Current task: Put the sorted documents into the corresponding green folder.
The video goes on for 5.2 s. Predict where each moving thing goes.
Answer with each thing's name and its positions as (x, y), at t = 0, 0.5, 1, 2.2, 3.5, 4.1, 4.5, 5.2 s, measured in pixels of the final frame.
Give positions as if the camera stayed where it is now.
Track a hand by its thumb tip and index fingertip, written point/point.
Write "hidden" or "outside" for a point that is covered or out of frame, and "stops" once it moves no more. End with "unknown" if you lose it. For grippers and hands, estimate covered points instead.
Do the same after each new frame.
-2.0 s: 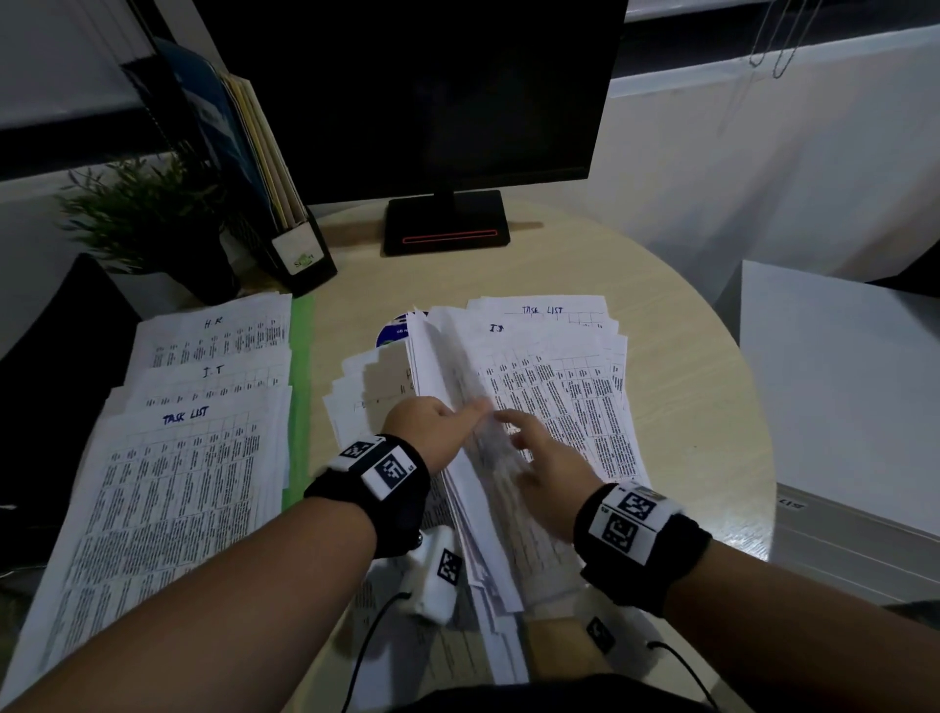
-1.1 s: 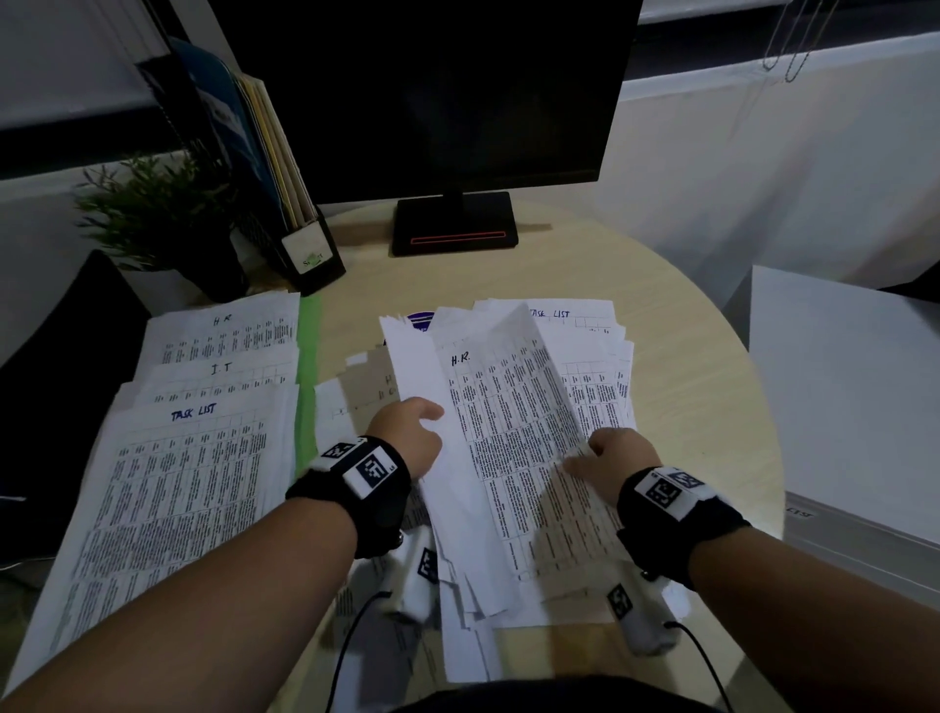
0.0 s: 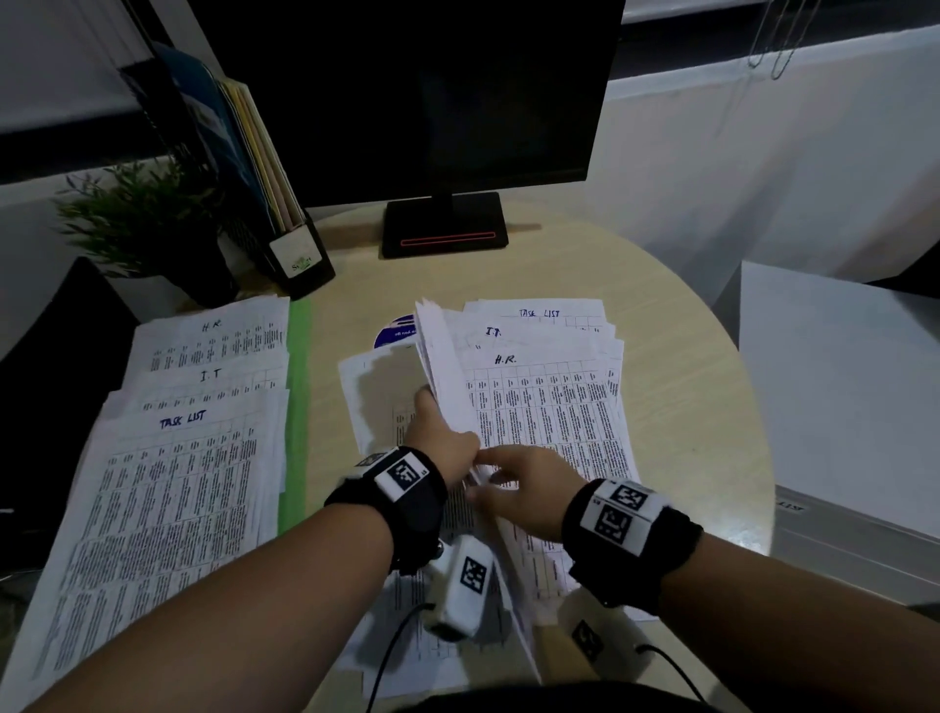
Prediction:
bunch of printed sheets marked H.R.: (470, 478) (486, 472) (493, 469) (485, 474) (474, 470) (483, 465) (504, 480) (501, 502)
left hand: (474, 429)/(443, 389) (463, 437)/(478, 413) (465, 429)/(478, 409) (498, 417)/(475, 415) (437, 422)/(417, 334) (496, 394)/(470, 426) (469, 418)/(443, 346) (429, 458)/(385, 439)
right hand: (467, 486)/(466, 459) (586, 448)/(603, 436) (586, 422)/(601, 430) (494, 459)/(499, 477) (588, 456)/(615, 442) (525, 451)/(546, 476) (532, 414)/(545, 399) (591, 422)/(608, 427)

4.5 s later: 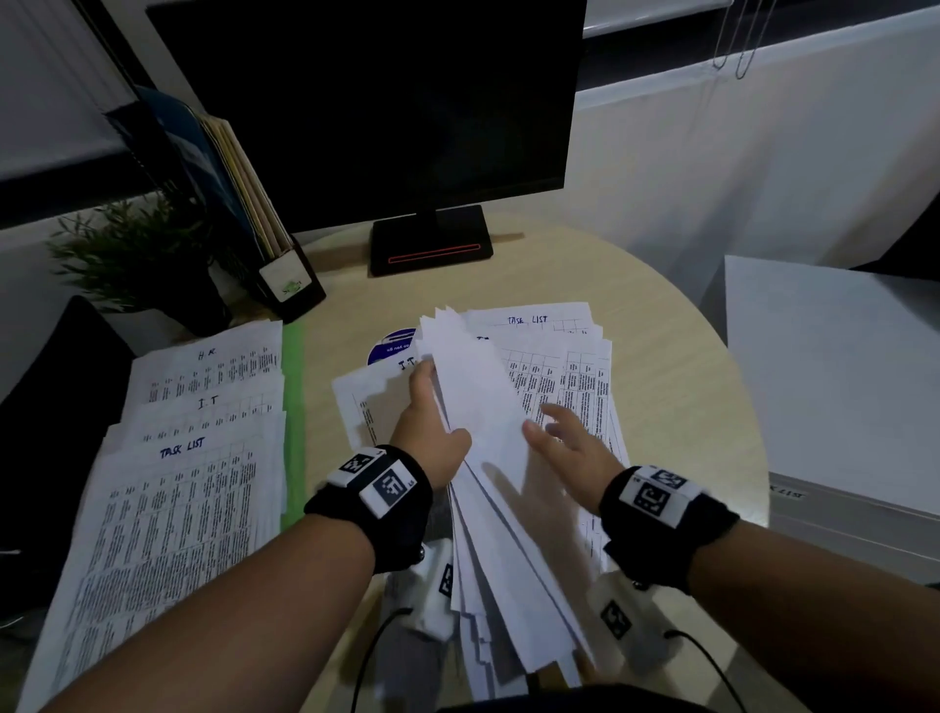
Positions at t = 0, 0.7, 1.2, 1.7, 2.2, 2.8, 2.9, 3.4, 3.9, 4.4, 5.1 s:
bunch of printed sheets marked H.R.: (499, 485) (500, 508) (525, 500) (525, 330) (540, 334) (531, 284) (524, 300) (552, 276) (510, 286) (510, 360) (516, 363)
left hand: (461, 427)/(433, 358) (427, 469)/(383, 454) (453, 456)/(426, 446) (414, 323)/(405, 296) (489, 349)/(467, 303) (468, 278)/(466, 273) (484, 281)/(485, 278) (441, 343)/(436, 350) (393, 328)/(385, 306) (386, 342)/(373, 339) (352, 306)/(353, 310)
right hand: (521, 418)/(536, 403) (583, 423)/(601, 426) (571, 443)/(576, 426) (596, 325)/(602, 290) (607, 328)/(636, 278) (597, 210)/(738, 40) (559, 241)/(589, 60) (631, 166)/(647, 150) (667, 259)/(669, 244) (642, 319)/(652, 291) (638, 319)/(647, 307)

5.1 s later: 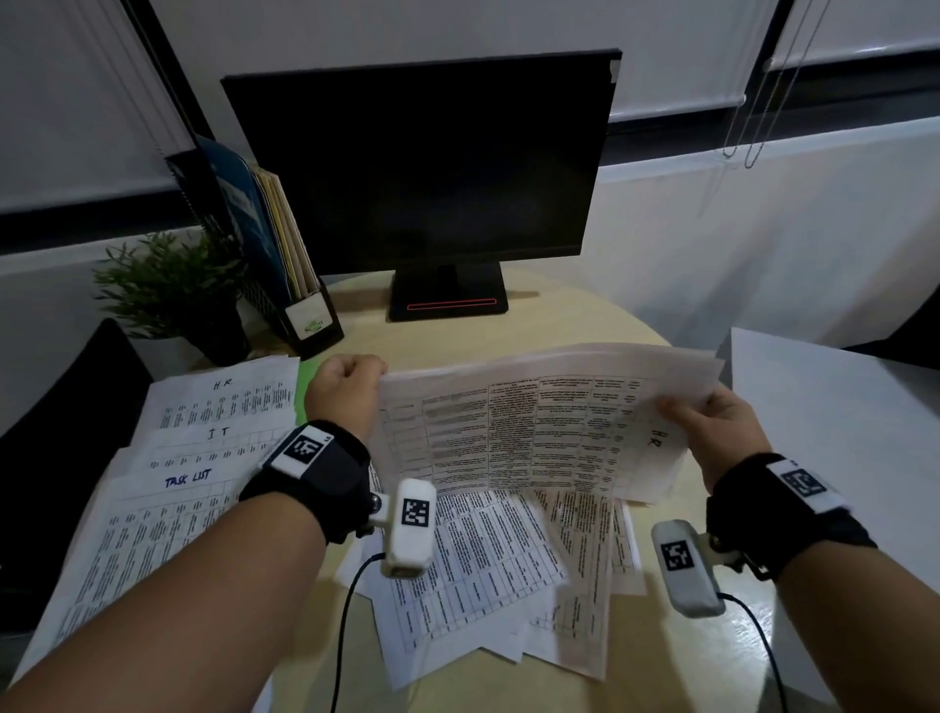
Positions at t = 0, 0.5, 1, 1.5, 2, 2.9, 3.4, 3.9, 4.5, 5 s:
bunch of printed sheets marked H.R.: (529, 426) (507, 356) (306, 305) (301, 266) (289, 286) (341, 328) (377, 305) (376, 283) (364, 284) (284, 363)
thick paper stack marked I.T.: (216, 440) (216, 440) (216, 440) (216, 440) (216, 440) (220, 435) (228, 432) (231, 431) (235, 435) (194, 430)
thick paper stack marked TASK LIST: (150, 551) (150, 551) (150, 551) (150, 551) (150, 551) (150, 551) (150, 551) (150, 551) (150, 551) (84, 508)
left hand: (376, 358)/(376, 362) (412, 314)/(435, 300) (194, 314)/(203, 308) (218, 452)/(218, 413) (219, 452)/(224, 427) (216, 453)/(217, 439) (216, 456)/(215, 438) (213, 452)/(212, 442) (210, 453)/(220, 441) (182, 442)/(182, 441)
right hand: (649, 394)/(658, 383) (582, 294)/(588, 281) (366, 350)/(360, 320) (367, 290)/(360, 266) (353, 319)/(334, 300) (398, 347)/(395, 353) (418, 354)/(425, 345) (415, 342)/(419, 327) (404, 341)/(402, 322) (337, 390)/(339, 378)

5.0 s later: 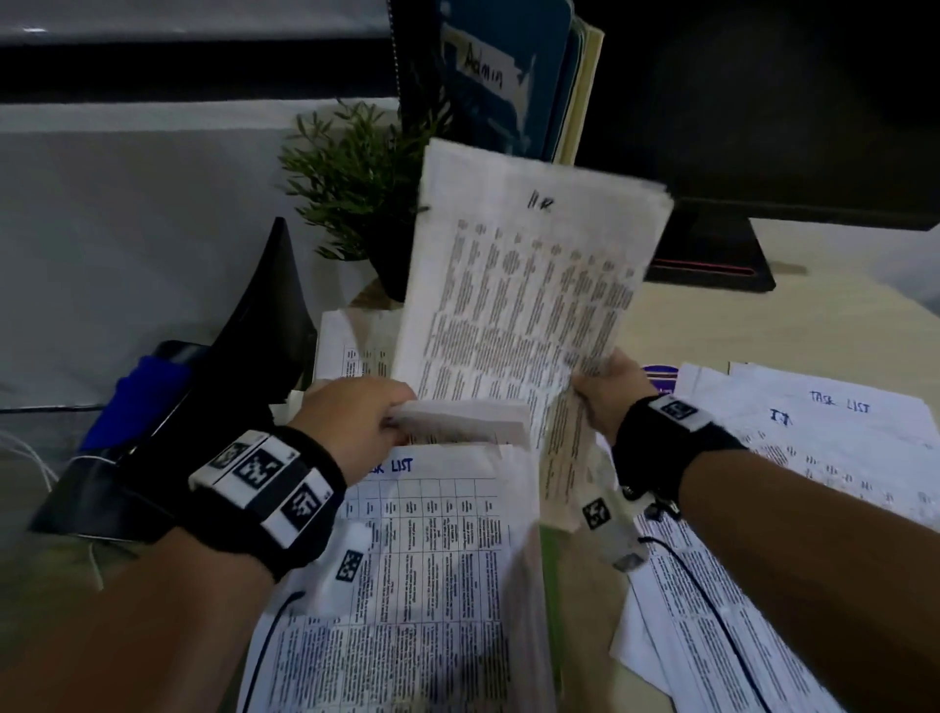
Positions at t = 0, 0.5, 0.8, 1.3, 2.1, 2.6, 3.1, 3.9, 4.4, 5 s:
bunch of printed sheets marked H.R.: (514, 323) (443, 367) (426, 363) (451, 360) stops
bunch of printed sheets marked I.T.: (742, 559) (742, 559) (742, 559) (742, 559) (672, 536) (698, 529) (708, 575) (713, 576) (688, 577) (684, 560)
thick paper stack marked TASK LIST: (404, 588) (408, 592) (405, 597) (431, 644) stops
left hand: (410, 423)/(411, 422) (401, 418)/(419, 413) (405, 421)/(416, 415) (439, 433)/(448, 355) (690, 594)/(642, 554) (809, 543)/(810, 566) (866, 614)/(846, 625) (862, 633)/(844, 616) (741, 546)/(787, 543) (788, 602)/(735, 481)
right hand: (573, 371)/(570, 352) (527, 442)/(524, 435) (536, 446)/(534, 446) (756, 510)/(788, 538) (853, 627)/(870, 612) (886, 691)/(879, 693) (863, 677)/(851, 639) (863, 647)/(839, 625) (902, 637)/(919, 658) (878, 585)/(925, 557)

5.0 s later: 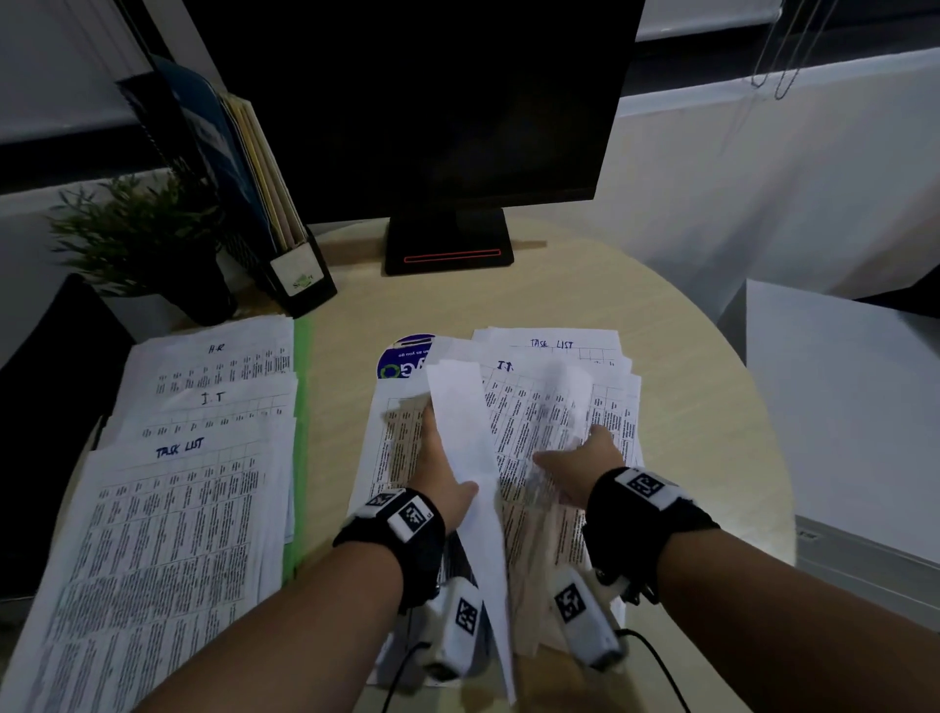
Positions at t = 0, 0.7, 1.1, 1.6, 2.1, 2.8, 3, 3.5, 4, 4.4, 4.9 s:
bunch of printed sheets marked I.T.: (485, 492) (481, 486) (479, 486) (468, 484) (462, 479) (562, 489) (556, 490) (520, 446) (519, 322) (521, 383) (468, 373)
left hand: (474, 481)/(427, 400) (467, 453)/(425, 385) (467, 457)/(473, 428) (441, 470)/(403, 406) (474, 438)/(447, 399) (567, 472)/(576, 453) (524, 436)/(550, 456) (452, 419)/(419, 396) (433, 331)/(389, 275) (429, 343)/(421, 317) (267, 403)/(271, 366)
right hand: (533, 452)/(589, 430) (528, 460)/(558, 429) (503, 465)/(504, 453) (500, 464)/(561, 428) (454, 507)/(456, 454) (529, 446)/(546, 434) (552, 476)/(559, 454) (587, 421)/(595, 389) (585, 329)/(684, 266) (623, 338)/(700, 286) (573, 342)/(561, 331)

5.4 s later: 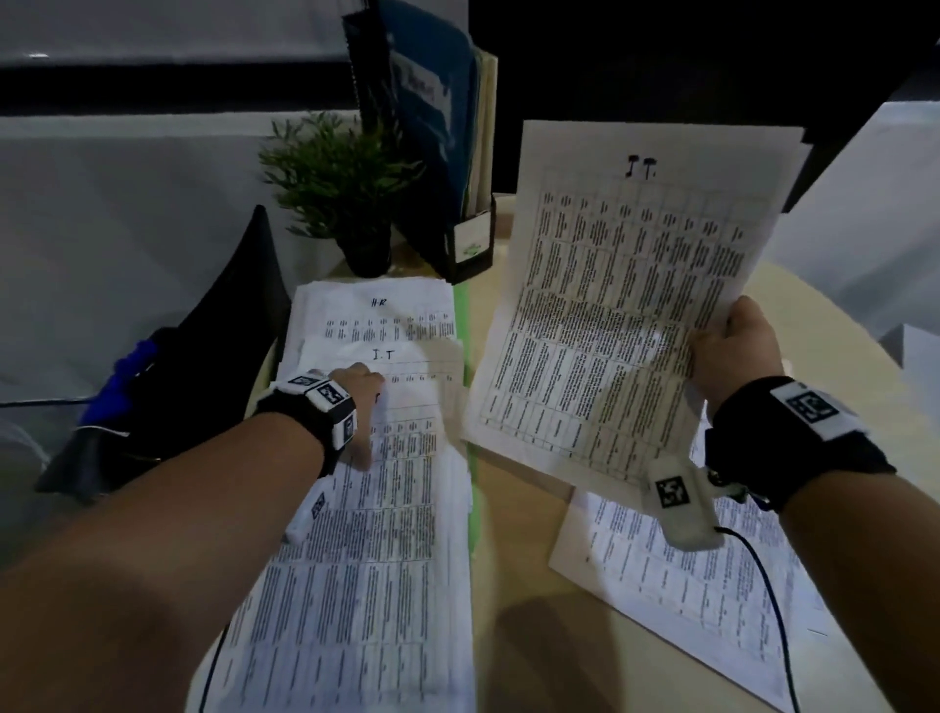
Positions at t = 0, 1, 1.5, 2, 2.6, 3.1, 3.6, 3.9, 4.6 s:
bunch of printed sheets marked I.T.: (609, 316) (579, 218) (431, 310) (394, 368) (414, 359) stops
thin bunch of printed sheets marked H.R.: (690, 566) (690, 566) (690, 566) (690, 566) (690, 566) (673, 508) (677, 507) (677, 518) (656, 524)
thick paper stack marked TASK LIST: (360, 559) (364, 554) (372, 547) (365, 541) (369, 535) (333, 480) stops
left hand: (373, 471)/(373, 386) (369, 471)/(380, 406) (375, 402)/(376, 406) (373, 386)/(373, 388) (378, 399)/(400, 367) (601, 473)/(558, 449) (614, 526)/(592, 515) (670, 509)/(643, 448) (668, 513)/(634, 472)
right hand: (707, 327)/(701, 308) (658, 270)/(655, 244) (504, 322)/(496, 308) (471, 438)/(462, 429) (623, 445)/(633, 446) (781, 486)/(799, 502) (782, 492)/(803, 485) (788, 495)/(792, 492) (777, 525)/(800, 551)

